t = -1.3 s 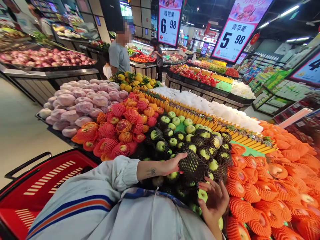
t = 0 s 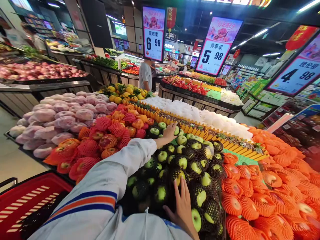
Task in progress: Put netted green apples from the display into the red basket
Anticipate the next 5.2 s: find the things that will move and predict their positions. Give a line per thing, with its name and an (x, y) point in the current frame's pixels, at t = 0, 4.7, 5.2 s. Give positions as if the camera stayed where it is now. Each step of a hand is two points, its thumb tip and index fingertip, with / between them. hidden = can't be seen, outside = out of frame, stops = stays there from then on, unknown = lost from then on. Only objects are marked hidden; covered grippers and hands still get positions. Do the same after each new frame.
bunch of black foam nets: hidden (143, 171) (167, 164)
left hand: (177, 136)/(177, 125) (146, 168)/(147, 163) (158, 171)/(166, 158)
right hand: (170, 204)/(176, 181) (185, 205)/(181, 193) (185, 198)/(184, 189)

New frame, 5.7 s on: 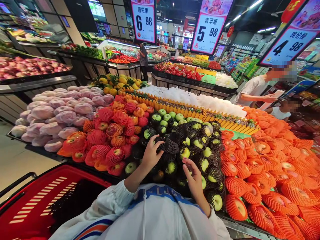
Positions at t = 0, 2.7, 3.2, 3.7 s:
green apple: hidden (162, 105) (180, 154) (172, 157)
black foam net sleeve: hidden hidden (170, 169) (169, 176)
left hand: (161, 149)/(165, 143) (159, 99)/(162, 106) (175, 145)/(184, 157) (169, 150)/(177, 163)

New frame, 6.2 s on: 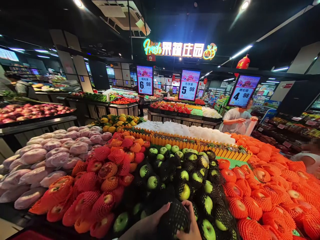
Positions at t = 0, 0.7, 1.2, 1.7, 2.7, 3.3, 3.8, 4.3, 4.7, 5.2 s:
green apple: (174, 218) (172, 219) (176, 216) (189, 210) (191, 212) (182, 212) (177, 225) (179, 220) (163, 160) (158, 142)
black foam net sleeve: (174, 219) (171, 217) (176, 217) (188, 210) (189, 212) (179, 211) (176, 224) (178, 220) (164, 160) (158, 142)
left hand: (169, 201)/(181, 223) (172, 198)/(170, 195) (172, 200)/(180, 200) (175, 221)/(177, 215) (179, 230)/(173, 216) (174, 226)/(171, 192) (170, 220)/(181, 206) outside/(181, 200) (167, 166)/(161, 153) (160, 147)/(155, 138)
right hand: (176, 233)/(180, 204) outside/(178, 204) (175, 232)/(184, 195) (203, 206)/(188, 199) (200, 209)/(193, 199) (190, 214)/(186, 205) (183, 222)/(180, 203) unknown

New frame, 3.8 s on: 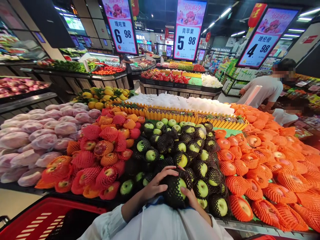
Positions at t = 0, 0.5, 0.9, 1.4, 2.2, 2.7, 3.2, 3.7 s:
green apple: (175, 189) (177, 184) (160, 135) (153, 116) stops
green apple: hidden hidden hidden (160, 125) (160, 125) (162, 122) (165, 118) (154, 122)
black foam net sleeve: (174, 189) (177, 184) (160, 135) (153, 117) (153, 119) stops
left hand: (168, 188)/(178, 175) (172, 207)/(178, 169) (164, 141)/(156, 128) (156, 122)/(150, 113) (159, 120)/(151, 117) (168, 122)/(165, 119) (168, 118)/(164, 117) (149, 120)/(154, 122)

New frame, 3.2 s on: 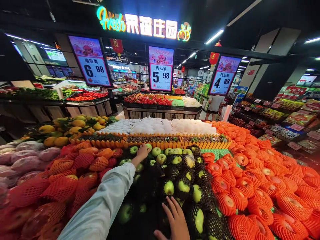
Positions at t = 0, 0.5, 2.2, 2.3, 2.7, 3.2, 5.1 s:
green apple: (147, 147) (128, 164) outside outside outside outside outside
left hand: (151, 147)/(147, 145) (121, 161)/(130, 160) outside/(131, 239) outside/(132, 239) outside/(136, 238) outside outside
right hand: (156, 231)/(161, 204) (157, 224)/(163, 199) outside outside outside outside outside/(151, 236)

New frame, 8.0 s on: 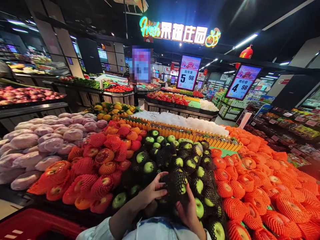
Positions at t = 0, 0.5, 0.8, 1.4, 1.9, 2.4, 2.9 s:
green apple: (177, 185) (173, 193) (173, 195) (169, 197) (162, 186) (152, 172) (139, 141)
black foam net sleeve: (175, 185) (171, 195) (171, 196) (168, 198) (161, 188) (152, 176) (139, 141)
left hand: (168, 191)/(169, 175) (161, 195)/(165, 175) (163, 198)/(166, 177) (168, 219)/(173, 182) (160, 203)/(160, 173) (150, 176)/(152, 165) (144, 139)/(137, 135)
right hand: (187, 185)/(179, 181) (182, 192)/(175, 182) unknown

